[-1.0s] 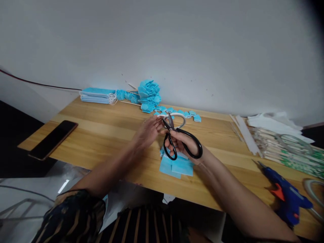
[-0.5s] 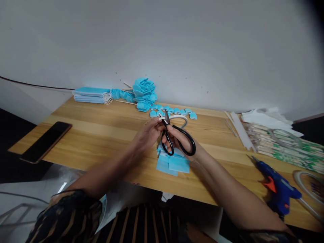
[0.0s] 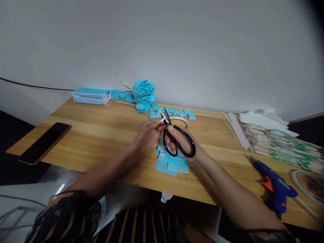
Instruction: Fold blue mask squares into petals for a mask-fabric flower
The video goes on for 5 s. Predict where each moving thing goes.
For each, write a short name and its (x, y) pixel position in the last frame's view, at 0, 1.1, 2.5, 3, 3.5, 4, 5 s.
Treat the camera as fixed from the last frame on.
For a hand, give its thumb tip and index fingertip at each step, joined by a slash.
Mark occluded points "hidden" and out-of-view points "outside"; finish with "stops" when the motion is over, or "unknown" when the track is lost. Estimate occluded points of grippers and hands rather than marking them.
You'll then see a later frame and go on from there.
black-handled scissors: (174, 136) (175, 148) (174, 140) (173, 141) (173, 140) (204, 115) (192, 123)
thin white tape roll: (178, 124) (164, 115) (165, 115) (166, 116) (167, 116) (169, 118) (178, 127)
left hand: (162, 119)/(163, 124) (161, 120)/(160, 117) (158, 120)/(150, 117) (161, 122)/(151, 122) (162, 124)/(152, 125) (161, 123)/(154, 122) (169, 134)/(170, 131)
right hand: (166, 124)/(167, 140) (170, 148)/(156, 150) (167, 134)/(164, 144) (167, 132)/(162, 144) (167, 131)/(159, 138) (190, 119)/(188, 109) (189, 120)/(180, 113)

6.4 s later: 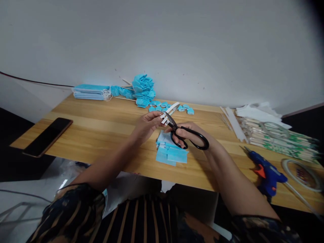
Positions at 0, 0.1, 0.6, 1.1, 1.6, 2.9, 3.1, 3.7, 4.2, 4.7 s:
black-handled scissors: (182, 133) (182, 133) (181, 134) (174, 138) (186, 133) (184, 132) (184, 132) (184, 135) (188, 147) (205, 170)
thin white tape roll: (171, 111) (171, 112) (171, 111) (167, 110) (165, 111) (169, 113) (170, 113) (170, 112) (176, 123) (197, 118)
left hand: (163, 118)/(163, 116) (163, 118)/(162, 116) (163, 118)/(163, 117) (163, 117)/(161, 114) (161, 114)/(158, 118) (162, 118)/(162, 120) (163, 118)/(162, 120) (165, 122)/(162, 119) (174, 130)/(167, 126) (190, 125)/(188, 124)
right hand: (175, 130)/(169, 138) (174, 130)/(169, 138) (173, 130)/(166, 136) (166, 148)/(159, 141) (182, 132)/(169, 133) (176, 131)/(168, 135) (176, 131)/(169, 135) (175, 138)/(167, 139) (175, 150)/(173, 150) (211, 178)/(194, 152)

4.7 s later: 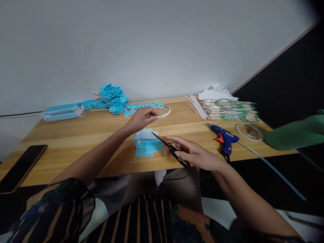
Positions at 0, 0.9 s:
black-handled scissors: (173, 151) (183, 139)
thin white tape roll: (161, 111) (179, 119)
left hand: (158, 118)/(157, 118) (141, 116)/(145, 118)
right hand: (172, 154)/(162, 139) (184, 125)/(189, 129)

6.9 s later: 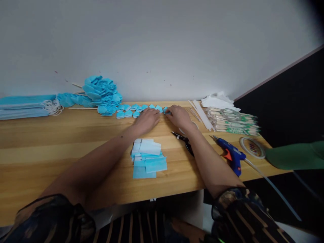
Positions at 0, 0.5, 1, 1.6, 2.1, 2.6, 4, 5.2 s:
blue and white mask square: (156, 165) (156, 165) (156, 165) (156, 165) (156, 165) (153, 156) (143, 113) (140, 120)
left hand: (158, 119)/(160, 116) (153, 115)/(157, 111) (151, 116)/(153, 114) (149, 111)/(154, 104) (137, 132)/(143, 128) (140, 156)/(145, 150) (129, 109)/(142, 124) (140, 121)/(143, 120)
right hand: (167, 114)/(165, 113) (169, 111)/(164, 109) (159, 118)/(156, 113) (166, 106)/(162, 107) (156, 155)/(156, 156) (159, 152)/(160, 152) (150, 118)/(147, 122) (149, 121)/(147, 122)

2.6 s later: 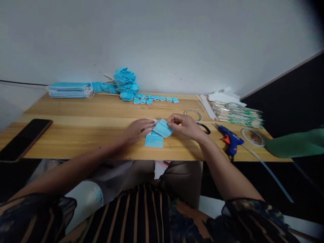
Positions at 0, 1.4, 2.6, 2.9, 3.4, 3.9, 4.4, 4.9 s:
blue and white mask square: (163, 128) (158, 96) (154, 101) stops
left hand: (153, 129)/(156, 128) (147, 91)/(155, 106) (155, 102)/(156, 103) (154, 102)/(156, 104) (155, 103)/(157, 106) (155, 103)/(156, 106) (153, 97)/(157, 105) (157, 106)/(157, 105)
right hand: (168, 125)/(169, 127) (163, 101)/(160, 104) (162, 103)/(160, 104) (161, 104)/(160, 103) (161, 104)/(161, 104) stops

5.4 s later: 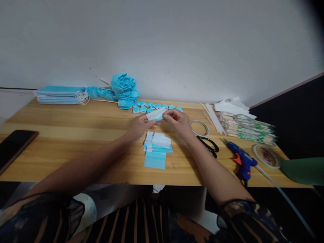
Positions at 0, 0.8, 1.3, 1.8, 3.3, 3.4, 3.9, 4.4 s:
left hand: (160, 121)/(159, 117) (158, 119)/(158, 116) (156, 119)/(156, 115) (156, 117)/(155, 107) (157, 118)/(154, 122) (157, 118)/(155, 121) (156, 115)/(156, 116) (151, 106)/(154, 116)
right hand: (163, 115)/(163, 116) (163, 116)/(164, 118) (161, 117)/(162, 103) (161, 117)/(159, 111) (160, 113)/(162, 118) (164, 110)/(165, 110) (158, 118)/(159, 112) (160, 117)/(160, 118)

